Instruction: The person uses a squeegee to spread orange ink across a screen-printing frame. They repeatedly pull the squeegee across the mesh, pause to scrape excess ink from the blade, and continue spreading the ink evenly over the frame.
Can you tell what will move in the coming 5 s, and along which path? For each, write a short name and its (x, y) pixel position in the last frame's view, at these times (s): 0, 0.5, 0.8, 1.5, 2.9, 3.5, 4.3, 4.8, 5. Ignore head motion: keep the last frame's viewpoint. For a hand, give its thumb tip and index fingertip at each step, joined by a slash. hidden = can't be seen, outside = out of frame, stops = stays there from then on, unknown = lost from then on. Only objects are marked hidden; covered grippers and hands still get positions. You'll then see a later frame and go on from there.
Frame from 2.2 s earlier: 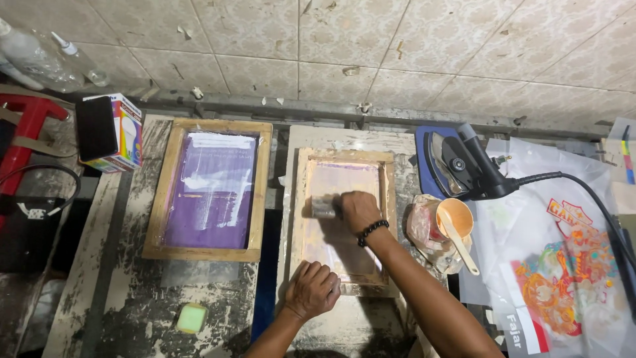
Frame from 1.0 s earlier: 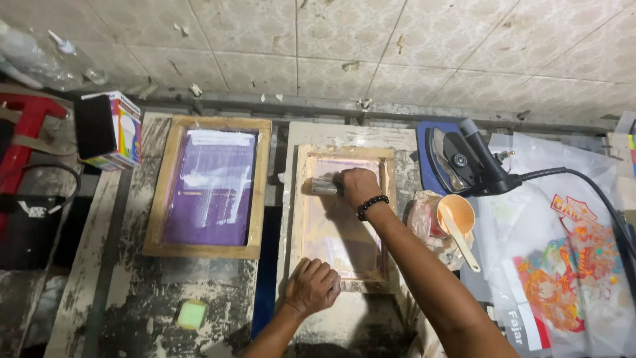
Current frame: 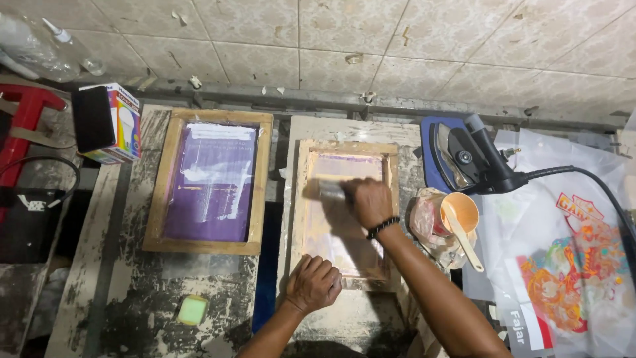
metal-handled squeegee: (342, 192) (358, 171) (381, 202) (392, 239) (380, 237) (379, 236) (406, 228) stops
left hand: (338, 273)/(331, 276) (339, 272)/(332, 275) (338, 276)/(332, 277) (334, 267)/(335, 254) (319, 246)/(349, 224) (317, 243)/(322, 231) (274, 214)/(290, 187) (273, 195)/(301, 172) (273, 195)/(299, 173)
right hand: (349, 185)/(341, 183) (360, 174)/(358, 156) (388, 203)/(394, 188) (404, 238)/(400, 210) (388, 239)/(387, 211) (388, 239)/(389, 212) (412, 229)/(414, 207) stops

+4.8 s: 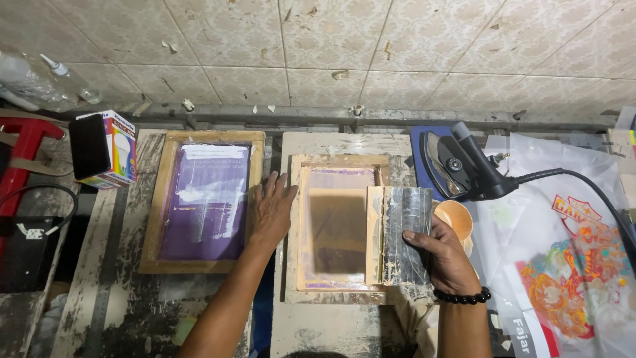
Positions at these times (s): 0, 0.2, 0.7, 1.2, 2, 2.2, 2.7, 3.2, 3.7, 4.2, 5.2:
metal-handled squeegee: (399, 236) (400, 238) (401, 240) (402, 241) (412, 240) (415, 241) (417, 244) (408, 239) (372, 200) (336, 190) (335, 205)
left hand: (269, 211)/(296, 187) (269, 212)/(294, 188) (269, 220)/(282, 199) (293, 248)/(297, 207) (306, 285)/(314, 254) (325, 286)/(322, 257) (330, 278)/(326, 271) (321, 288)/(316, 269) (305, 266)/(291, 288) (320, 279)/(318, 269) (322, 274)/(318, 269)
right hand: (406, 237)/(405, 213) (406, 239)/(406, 217) (408, 242)/(408, 218) (409, 241)/(407, 221) (419, 242)/(420, 223) (422, 243)/(421, 221) (423, 245)/(422, 223) (414, 240)/(414, 219) (373, 204)/(372, 191) (344, 198)/(334, 188) (337, 198)/(342, 204)

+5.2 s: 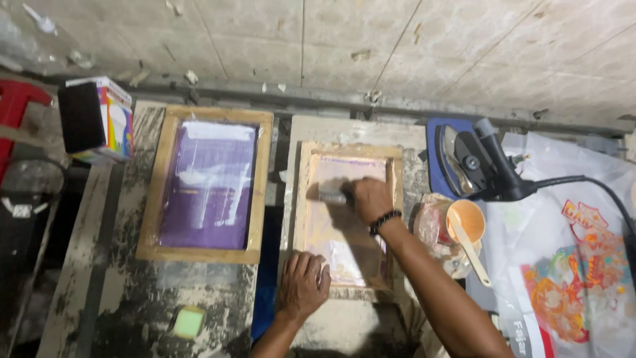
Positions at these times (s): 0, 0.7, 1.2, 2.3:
metal-handled squeegee: (343, 195) (342, 220) (340, 203) (363, 158)
right hand: (345, 187)/(350, 193) (347, 213)/(342, 209) (343, 202)/(346, 204) (366, 167)/(371, 164)

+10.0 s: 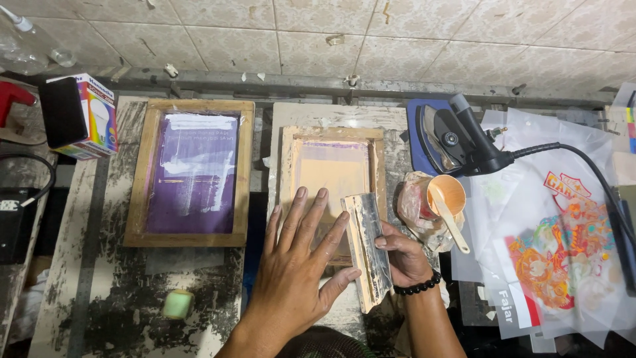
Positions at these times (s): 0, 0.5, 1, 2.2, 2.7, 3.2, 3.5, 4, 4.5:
metal-handled squeegee: (368, 251) (366, 249) (373, 247) (387, 233) (361, 176) (328, 160) (331, 190) (333, 183) (333, 158)
left hand: (359, 270)/(349, 213) (352, 261)/(332, 228) (306, 246)/(301, 219) (289, 170)/(283, 159) (315, 248)/(308, 251) (314, 244)/(308, 243) (306, 241)/(302, 238) stops
right hand: (376, 243)/(353, 222) (374, 243)/(352, 220) (382, 244)/(363, 222) (397, 232)/(382, 211) (368, 190)/(371, 171) (345, 163)/(332, 154) (329, 194)/(325, 185) (331, 201)/(325, 175) (345, 157)/(338, 154)

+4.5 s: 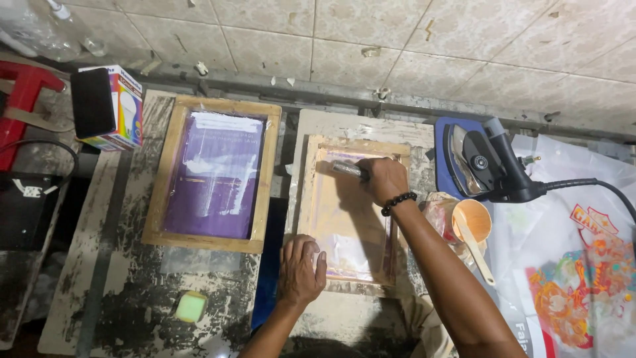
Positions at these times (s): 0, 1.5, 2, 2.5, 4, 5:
metal-handled squeegee: (356, 171) (415, 248) (417, 252) (418, 251) (418, 257) (414, 261)
left hand: (323, 254)/(316, 252) (351, 211)/(343, 182) (351, 210)/(342, 185) (346, 205)/(332, 181) (322, 199)/(304, 165) (288, 233)/(276, 236)
right hand: (367, 172)/(361, 168) (417, 251)/(420, 232) (419, 254)/(422, 234) (422, 255)/(424, 233) (422, 260)/(422, 244) (417, 264)/(417, 252)

